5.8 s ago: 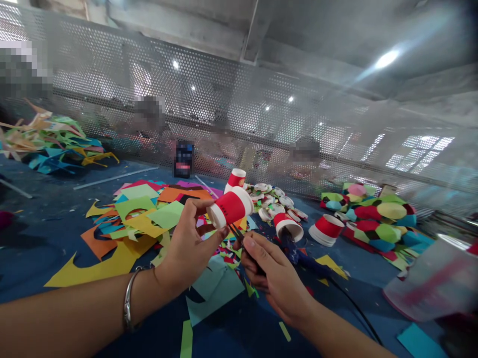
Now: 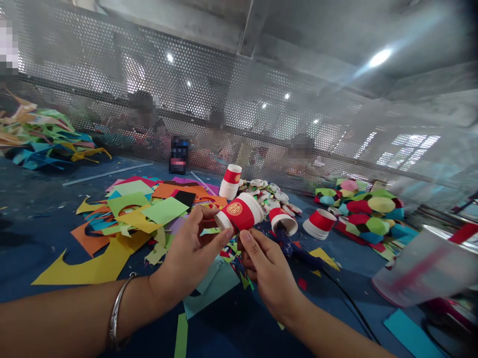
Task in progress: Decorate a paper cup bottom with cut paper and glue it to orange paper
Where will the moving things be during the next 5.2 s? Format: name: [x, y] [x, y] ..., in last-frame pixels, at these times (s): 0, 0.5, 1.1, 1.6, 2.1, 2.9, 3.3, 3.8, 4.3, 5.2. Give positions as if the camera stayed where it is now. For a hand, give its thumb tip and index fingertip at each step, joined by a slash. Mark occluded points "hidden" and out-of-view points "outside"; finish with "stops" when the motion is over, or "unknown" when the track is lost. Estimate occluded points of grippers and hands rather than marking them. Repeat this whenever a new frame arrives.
left hand: [233, 229]/[222, 216] [233, 231]/[226, 214] [230, 236]/[231, 214] [235, 223]/[230, 209] [234, 227]/[229, 211] [236, 234]/[232, 213] [231, 223]/[229, 207] [236, 234]/[232, 214] [235, 227]/[230, 206] [234, 229]/[228, 200]

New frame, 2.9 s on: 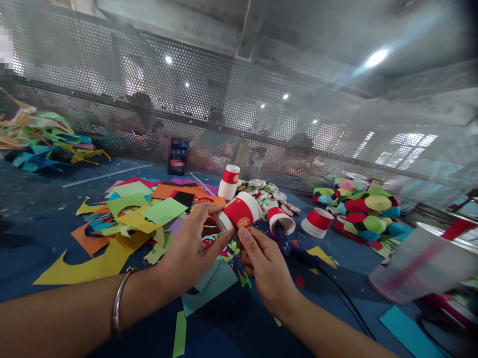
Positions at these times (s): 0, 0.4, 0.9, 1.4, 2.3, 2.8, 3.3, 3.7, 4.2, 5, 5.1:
left hand: [232, 233]/[229, 212] [227, 222]/[226, 207] [233, 232]/[229, 214] [231, 225]/[227, 206] [231, 228]/[225, 200] [232, 231]/[227, 204] [229, 220]/[229, 204] [232, 226]/[226, 203] [231, 231]/[226, 205] [231, 224]/[228, 205] [231, 226]/[228, 205]

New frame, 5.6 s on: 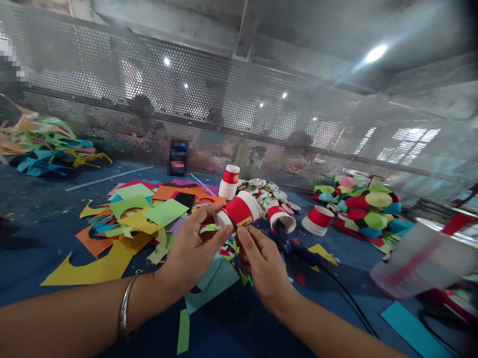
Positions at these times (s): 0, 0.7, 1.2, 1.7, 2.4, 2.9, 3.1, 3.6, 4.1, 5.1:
red and white paper cup: [239, 211] [237, 210] [244, 202] stops
white paper cup bottom: hidden hidden [218, 216] [223, 219] [224, 222] [220, 219] [222, 220] [224, 224] [220, 221] [227, 223]
small black thread snips: [238, 239] [238, 237] [243, 229] [237, 230] [238, 233] [238, 229] [236, 230] [247, 229] [244, 227] [239, 233]
left hand: [232, 226]/[225, 206] [229, 227]/[222, 203] [226, 222]/[220, 203] [228, 224]/[221, 207] [232, 230]/[223, 213] [229, 228]/[220, 207] [230, 226]/[223, 206] [226, 219]/[225, 210] [223, 219]/[221, 208] [233, 232]/[229, 212]
right hand: [239, 228]/[240, 246] [240, 227]/[241, 247] [246, 222]/[244, 238] [237, 228]/[239, 243] [238, 234]/[238, 246] [239, 231]/[239, 244] [237, 234]/[238, 246] [239, 230]/[244, 237] [240, 228]/[243, 239] [238, 235]/[242, 251]

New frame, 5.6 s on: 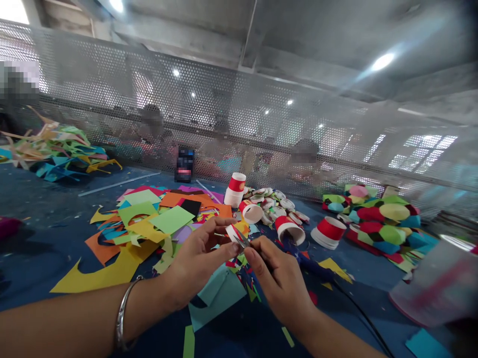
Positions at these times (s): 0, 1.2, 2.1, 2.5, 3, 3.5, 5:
white paper cup bottom: [235, 236] [234, 230] [234, 232] [233, 232] [233, 233] [232, 234] [239, 252]
left hand: [241, 243]/[238, 224] [242, 240]/[237, 218] [241, 242]/[235, 220] [241, 242]/[234, 219] [243, 244]/[229, 223] [242, 245]/[231, 225] [247, 267]/[243, 243]
right hand: [246, 251]/[253, 266] [246, 246]/[252, 263] [247, 244]/[252, 264] [245, 245]/[251, 264] [248, 246]/[253, 265] [247, 247]/[251, 265] [244, 244]/[248, 253]

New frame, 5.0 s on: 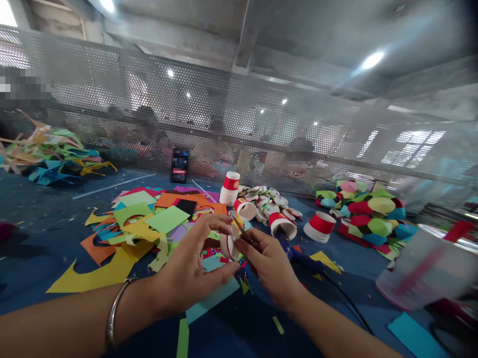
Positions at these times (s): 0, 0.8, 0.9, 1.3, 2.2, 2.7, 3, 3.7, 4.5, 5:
white paper cup bottom: [228, 246] [216, 244] [214, 241] [214, 241] [215, 246] [216, 238] [218, 240] [218, 242] [214, 246] [214, 247]
small black thread snips: [244, 235] [247, 238] [246, 237] [236, 241] [235, 242] [239, 238] [238, 239] [239, 240] [236, 241] [239, 244]
left hand: [236, 260]/[232, 238] [228, 239]/[220, 230] [226, 234]/[216, 227] [226, 236]/[214, 227] [228, 238]/[214, 231] [226, 233]/[220, 226] [227, 237]/[223, 227] [226, 241]/[223, 227] [223, 245]/[219, 215] [221, 248]/[221, 215]
right hand: [234, 238]/[239, 248] [240, 241]/[242, 247] [240, 241]/[242, 246] [231, 245]/[237, 253] [233, 247]/[243, 262] [237, 240]/[244, 255] [236, 244]/[244, 256] [237, 243]/[246, 257] stops

